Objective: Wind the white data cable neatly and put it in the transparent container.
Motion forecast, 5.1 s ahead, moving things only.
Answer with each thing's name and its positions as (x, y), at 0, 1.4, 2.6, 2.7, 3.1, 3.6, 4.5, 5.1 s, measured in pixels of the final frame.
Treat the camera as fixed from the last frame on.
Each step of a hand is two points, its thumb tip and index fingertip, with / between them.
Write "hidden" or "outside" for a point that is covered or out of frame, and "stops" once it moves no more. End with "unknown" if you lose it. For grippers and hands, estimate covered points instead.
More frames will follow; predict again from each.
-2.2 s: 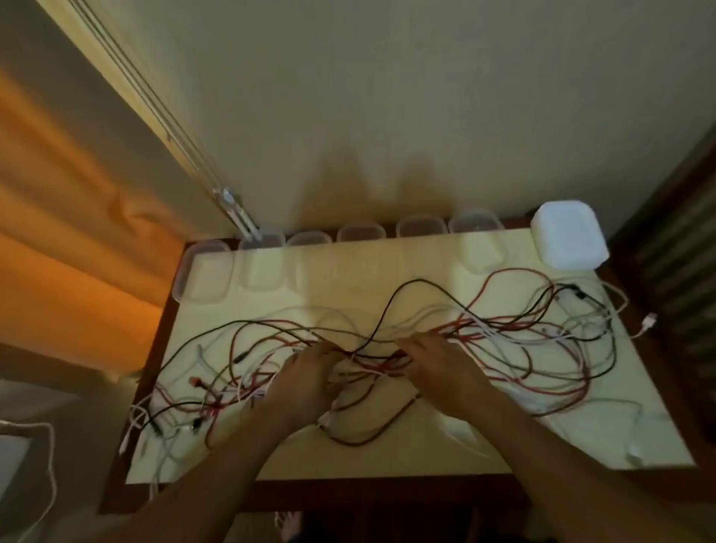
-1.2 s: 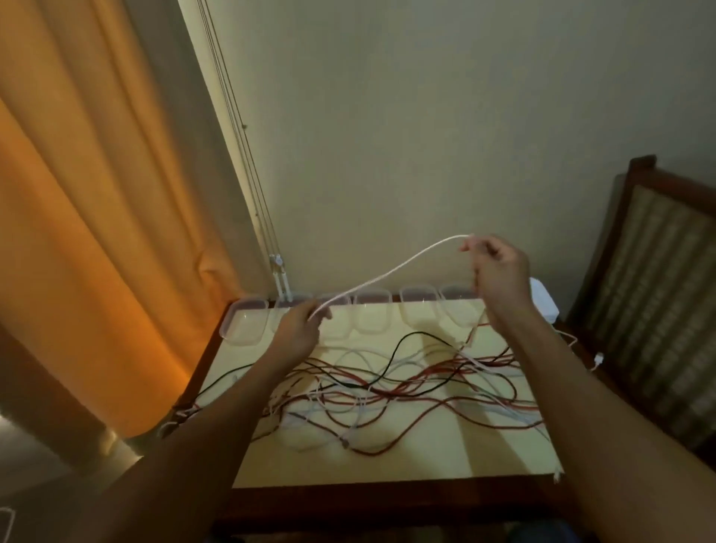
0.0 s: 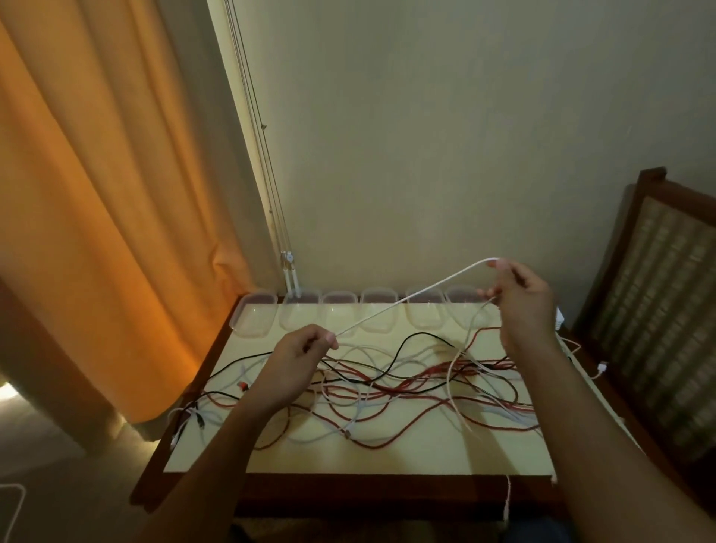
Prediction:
white data cable: (447, 280) (445, 349) (420, 370) (422, 374) (377, 458) (481, 501) outside outside
left hand: (330, 331)/(339, 347) (399, 322)/(411, 326) (398, 407)/(427, 421) (413, 429)/(445, 443) (355, 418)/(385, 384) (462, 489)/(483, 517) outside outside
right hand: (501, 263)/(487, 261) (432, 295)/(422, 297) (424, 353)/(428, 343) (430, 346)/(431, 339) (409, 501)/(392, 524) (506, 528)/(511, 509) outside outside

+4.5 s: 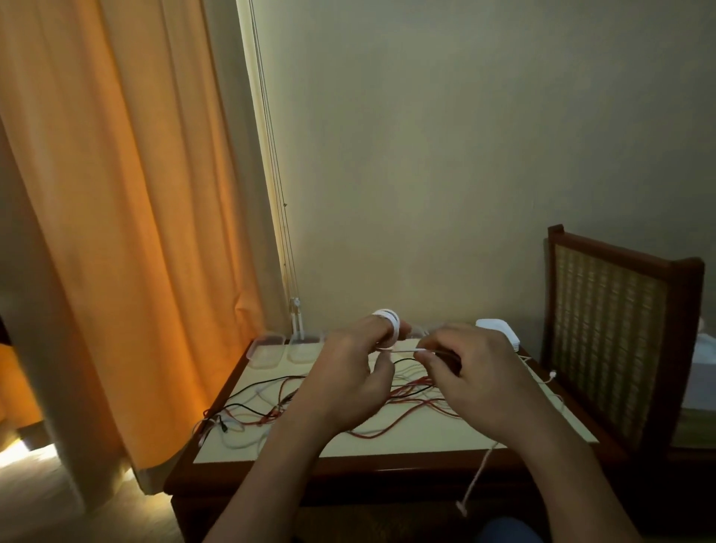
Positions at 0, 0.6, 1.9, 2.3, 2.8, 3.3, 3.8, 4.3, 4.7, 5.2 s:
white data cable: (388, 328) (385, 304) (396, 350) (355, 321) (400, 367) (399, 362) (406, 365) (399, 376) (390, 369) (394, 363)
left hand: (386, 347)/(404, 336) (389, 301)/(410, 302) (375, 394)/(434, 362) (353, 361)/(372, 303) (411, 376)/(416, 391) (398, 369)/(414, 377) (412, 370)/(422, 374) (389, 362)/(393, 358) (381, 350)/(384, 348) (386, 347)/(395, 347)
right hand: (416, 350)/(415, 353) (407, 308)/(398, 310) (414, 323)/(407, 328) (401, 384)/(400, 389) (416, 350)/(398, 324) (407, 363)/(397, 372) (421, 361)/(407, 362) (420, 378)/(410, 361) (424, 356)/(415, 343) (432, 340)/(423, 335)

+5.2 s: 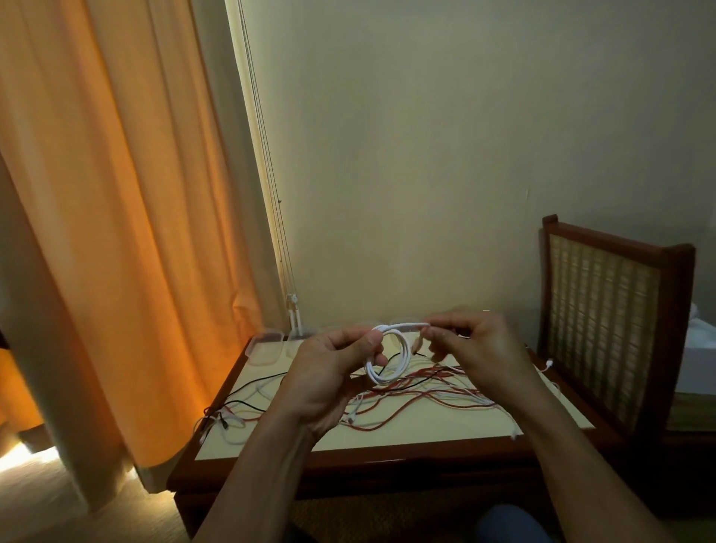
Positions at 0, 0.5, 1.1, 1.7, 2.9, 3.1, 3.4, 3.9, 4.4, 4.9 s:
white data cable: (389, 354) (394, 355) (397, 341) (383, 341) (382, 347) (382, 347) (398, 351) (396, 347) (384, 334) (387, 352)
left hand: (380, 338)/(390, 338) (388, 340)/(394, 339) (386, 328)/(385, 324) (367, 332)/(375, 329) (372, 330)/(381, 341) (369, 331)/(381, 349) (379, 342)/(394, 349) (383, 335)/(395, 333) (374, 329)/(377, 331) (374, 348)/(379, 344)
right hand: (426, 330)/(417, 325) (418, 328)/(405, 325) (384, 357)/(379, 367) (424, 330)/(417, 331) (420, 351)/(405, 343) (423, 352)/(416, 342) (427, 336)/(419, 325) (410, 344)/(387, 342) (422, 324)/(410, 343) (407, 346)/(406, 336)

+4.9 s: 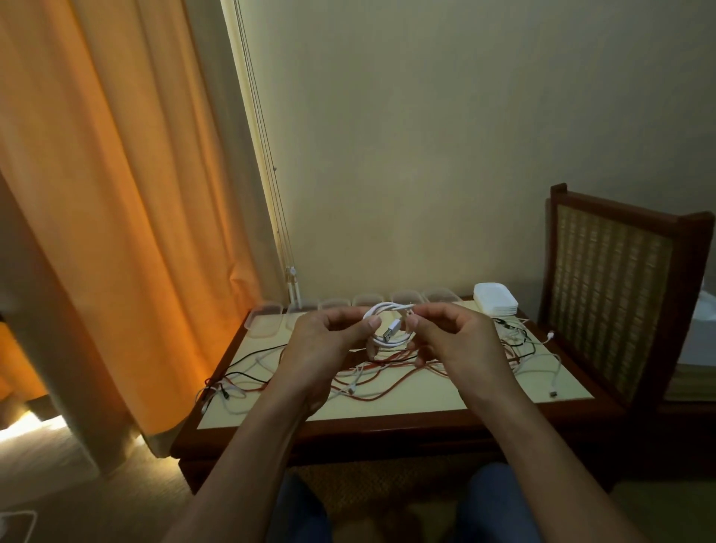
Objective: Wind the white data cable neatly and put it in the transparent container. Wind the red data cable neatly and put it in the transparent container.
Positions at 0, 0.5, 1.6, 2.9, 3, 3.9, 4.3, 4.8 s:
white data cable: (389, 325) (342, 326) (264, 316) stops
red data cable: (394, 367) (394, 367) (394, 367) (286, 308) (286, 313) (300, 235) (303, 183) (313, 150)
left hand: (375, 320)/(380, 316) (330, 330)/(332, 324) (246, 318)/(248, 313) (273, 371)/(276, 371) (276, 364)/(275, 363) (301, 272)/(305, 272) (292, 205)/(302, 208) (308, 221)/(310, 229)
right hand: (410, 318)/(409, 309) (359, 326)/(357, 320) (273, 309)/(275, 309) (298, 345)/(296, 343) (302, 347)/(297, 346) (314, 270)/(307, 268) (327, 247)/(324, 252) (338, 211)/(337, 212)

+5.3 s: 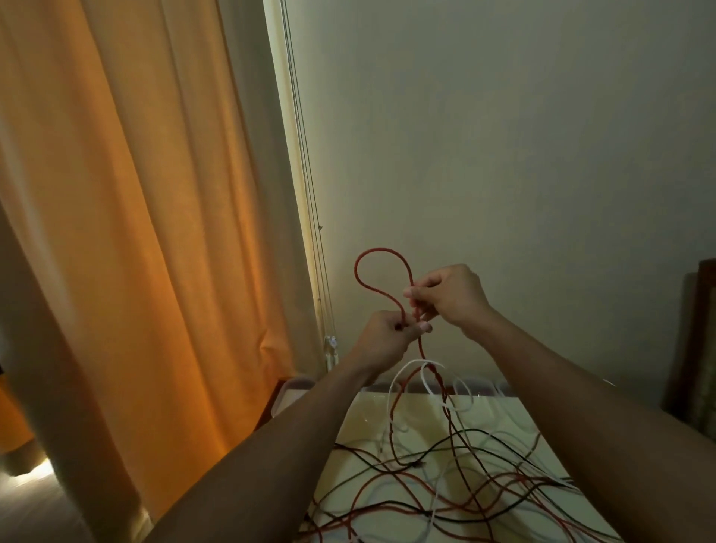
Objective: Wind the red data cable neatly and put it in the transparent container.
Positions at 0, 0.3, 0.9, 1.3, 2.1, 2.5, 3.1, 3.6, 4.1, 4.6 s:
red data cable: (405, 274) (402, 333) (360, 343) (382, 321) (427, 325) (422, 334) (427, 301) (423, 343) (411, 366) (399, 313)
white data cable: (425, 375) (422, 383) (472, 438) (456, 520) stops
left hand: (422, 321)/(427, 330) (398, 311)/(410, 320) (301, 258)/(314, 262) (360, 251)/(372, 261) (405, 313)/(411, 324) (394, 297)/(403, 304) (338, 314)/(343, 319) (414, 320)/(412, 344) (422, 334)/(415, 353) (372, 290)/(370, 301)
right hand: (406, 290)/(413, 297) (413, 349)/(411, 355) (473, 422)/(486, 434) (384, 379)/(386, 347) (421, 334)/(426, 345) (425, 351)/(428, 356) (461, 338)/(460, 342) (429, 354)/(426, 348) (431, 360)/(429, 354) (447, 379)/(446, 384)

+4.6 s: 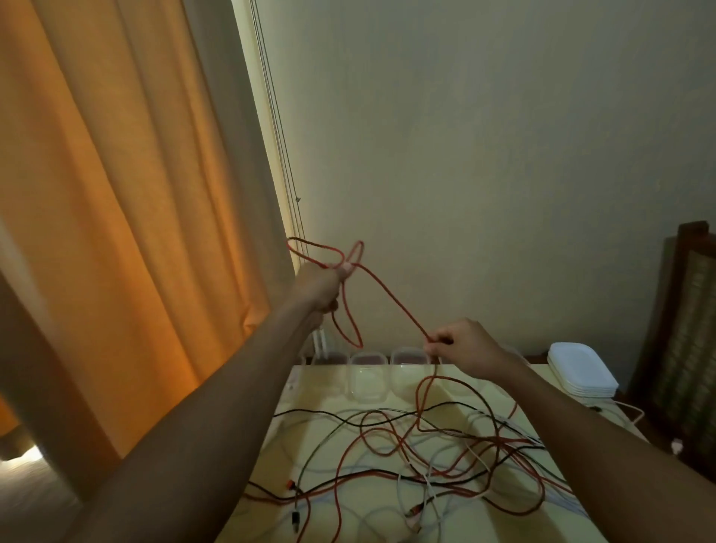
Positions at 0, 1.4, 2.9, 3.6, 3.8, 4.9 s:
red data cable: (380, 286) (363, 292) (377, 255) (392, 282) (410, 406) (435, 292)
left hand: (350, 262)/(349, 273) (314, 253)/(323, 266) (335, 264)/(340, 273) (341, 301)/(337, 304) (343, 324)/(343, 322) (340, 346)/(341, 369)
right hand: (428, 348)/(426, 353) (471, 301)/(466, 302) (464, 151)/(465, 159) (550, 288)/(546, 280) (564, 323)/(564, 319) (448, 306)/(432, 309)

